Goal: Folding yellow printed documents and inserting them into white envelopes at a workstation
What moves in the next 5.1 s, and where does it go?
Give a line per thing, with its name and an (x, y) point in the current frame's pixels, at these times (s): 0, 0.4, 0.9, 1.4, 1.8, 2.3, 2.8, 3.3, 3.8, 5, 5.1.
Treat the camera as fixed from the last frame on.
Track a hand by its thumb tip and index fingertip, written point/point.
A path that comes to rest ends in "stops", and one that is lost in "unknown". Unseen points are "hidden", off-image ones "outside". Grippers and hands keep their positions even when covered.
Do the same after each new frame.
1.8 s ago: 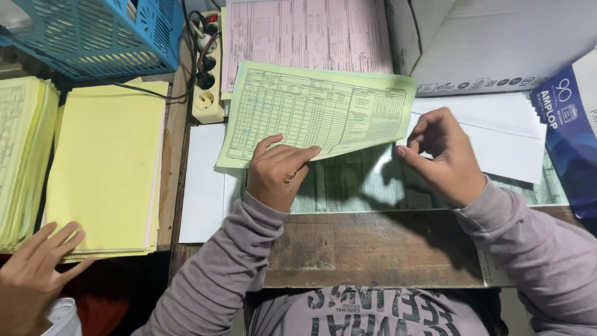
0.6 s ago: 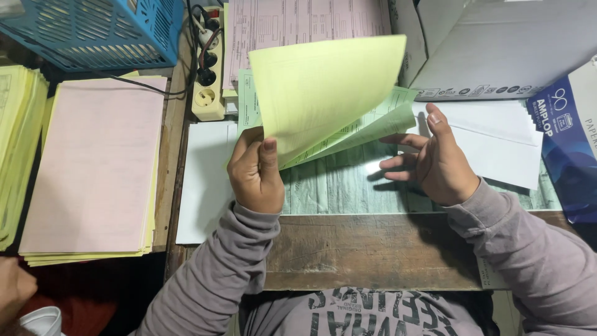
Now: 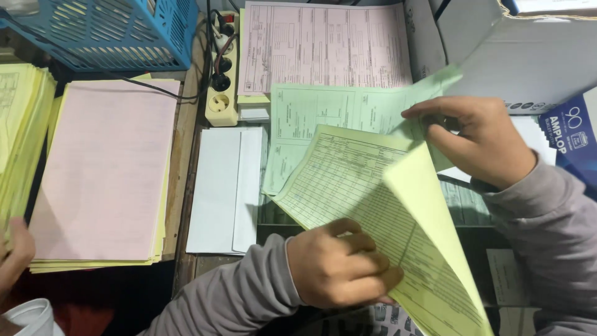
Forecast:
yellow printed form: (382, 219) (374, 228) (365, 202) (363, 201) (362, 196) (377, 194) (429, 198) (397, 207) (381, 218) (354, 224) (356, 223)
green printed sheet: (350, 117) (342, 65) (317, 47) (320, 43) (322, 44) (331, 56) stops
left hand: (396, 293)/(384, 272) (396, 274)/(375, 263) (389, 261)/(369, 251) (387, 259)/(367, 250) (370, 241)/(370, 243) (378, 223)/(385, 220) (324, 199)/(316, 142) (289, 154)/(272, 104) (300, 170)/(290, 119) (358, 234)/(364, 190) (361, 245)/(369, 202)
right hand: (429, 123)/(406, 114) (384, 43)/(392, 29) (382, 68)/(385, 44) (342, 109)/(339, 58) (369, 111)/(354, 64) (461, 260)/(429, 207) (514, 207)/(500, 181) (477, 252)/(469, 197) (456, 244)/(457, 198) (393, 248)/(382, 210) (395, 245)/(393, 215)

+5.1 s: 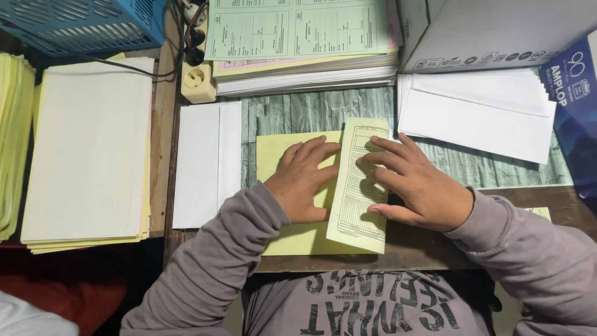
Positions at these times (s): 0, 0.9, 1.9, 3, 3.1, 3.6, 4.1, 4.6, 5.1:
yellow printed form: (334, 191) (343, 194) (345, 190) (333, 191) (328, 190) (318, 191) (322, 191) (326, 192) (328, 190)
left hand: (340, 213)/(349, 170) (331, 215)/(333, 221) (347, 218)/(372, 189) (327, 215)/(327, 149) (328, 215)/(324, 151) (335, 216)/(338, 151) (327, 222)/(337, 158) (355, 217)/(351, 154) (349, 216)/(345, 184)
right hand: (371, 211)/(370, 181) (402, 160)/(365, 157) (398, 202)/(383, 164) (406, 191)/(384, 146) (397, 200)/(372, 166) (347, 212)/(327, 168) (368, 224)/(348, 181) (354, 214)/(331, 176) (366, 214)/(350, 162)

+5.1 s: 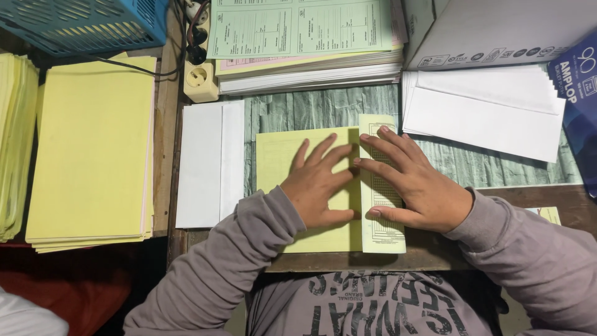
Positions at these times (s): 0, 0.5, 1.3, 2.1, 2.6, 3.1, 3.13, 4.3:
left hand: (354, 215)/(349, 182) (347, 211)/(341, 138) (348, 212)/(343, 138) (351, 212)/(345, 140) (353, 212)/(348, 139) (360, 215)/(352, 143) (360, 216)/(352, 143) (357, 229)/(351, 140)
right hand: (371, 212)/(355, 160) (366, 217)/(352, 163) (360, 214)/(356, 170) (362, 212)/(352, 166) (362, 211)/(353, 166) (359, 212)/(351, 164) (358, 212)/(351, 163) (397, 280)/(390, 215)

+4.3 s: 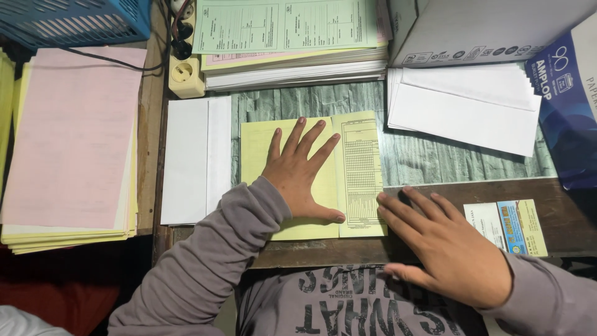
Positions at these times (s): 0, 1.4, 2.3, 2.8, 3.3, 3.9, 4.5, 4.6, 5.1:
yellow printed form: (315, 177) (317, 177) (333, 146) (326, 173) (335, 170) (325, 172) (315, 167) (312, 168) (310, 168)
left hand: (344, 222)/(338, 135) (345, 222)/(338, 133) (316, 165)/(267, 74) (276, 135)/(285, 111) (334, 207)/(345, 149) (321, 201)/(345, 164) (308, 154)/(315, 122) (306, 149)/(315, 119) (327, 179)/(323, 129)
right hand: (383, 271)/(376, 207) (376, 220)/(384, 208) (401, 151)/(402, 113) (395, 182)/(388, 180) (393, 169)/(389, 171) (361, 181)/(373, 134) (352, 191)/(344, 170) (352, 192)/(342, 172) (348, 195)/(338, 168)

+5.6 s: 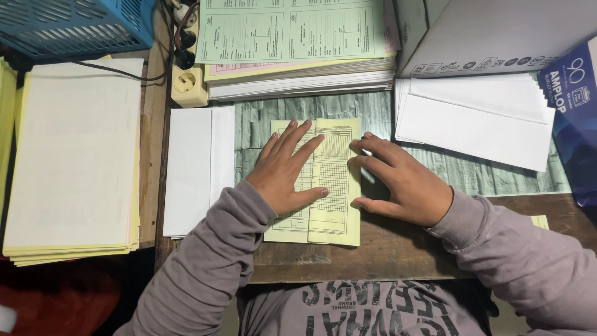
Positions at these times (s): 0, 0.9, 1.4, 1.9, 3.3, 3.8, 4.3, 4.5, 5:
yellow printed form: (314, 182) (315, 182) (316, 181) (315, 182) (316, 183) (316, 177) (324, 161) (329, 173) (338, 175)
left hand: (329, 192)/(322, 138) (334, 210)/(322, 138) (334, 210)/(323, 135) (334, 214)/(324, 136) (330, 238)/(322, 130) (337, 224)/(312, 113) (283, 130)/(287, 122) (302, 154)/(283, 121) (318, 155)/(313, 143)
right hand: (354, 201)/(351, 161) (352, 205)/(351, 157) (352, 209)/(349, 152) (351, 206)/(352, 148) (344, 190)/(363, 117) (354, 182)/(368, 122) (366, 175)/(362, 175) (377, 176)/(364, 176) (365, 184)/(358, 162)

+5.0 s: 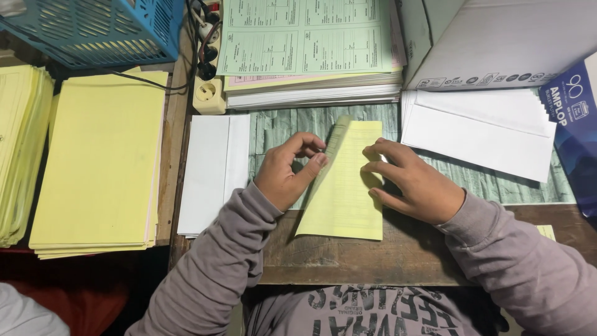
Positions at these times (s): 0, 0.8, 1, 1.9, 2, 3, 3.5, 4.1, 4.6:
yellow printed form: (345, 179) (345, 179) (348, 179) (352, 179) (355, 179) (357, 182) stops
left hand: (327, 159)/(322, 149) (306, 159)/(310, 143) (318, 173)/(329, 152) (340, 177)/(344, 155) (345, 179)/(347, 160) (363, 205)/(357, 153) (365, 210)/(363, 156) (369, 211)/(371, 156) (373, 212)/(373, 155)
right hand: (371, 189)/(365, 169) (377, 196)/(367, 169) (377, 196)/(367, 169) (377, 197)/(370, 166) (378, 198)/(371, 166) (379, 203)/(375, 164) (378, 209)/(378, 163) stops

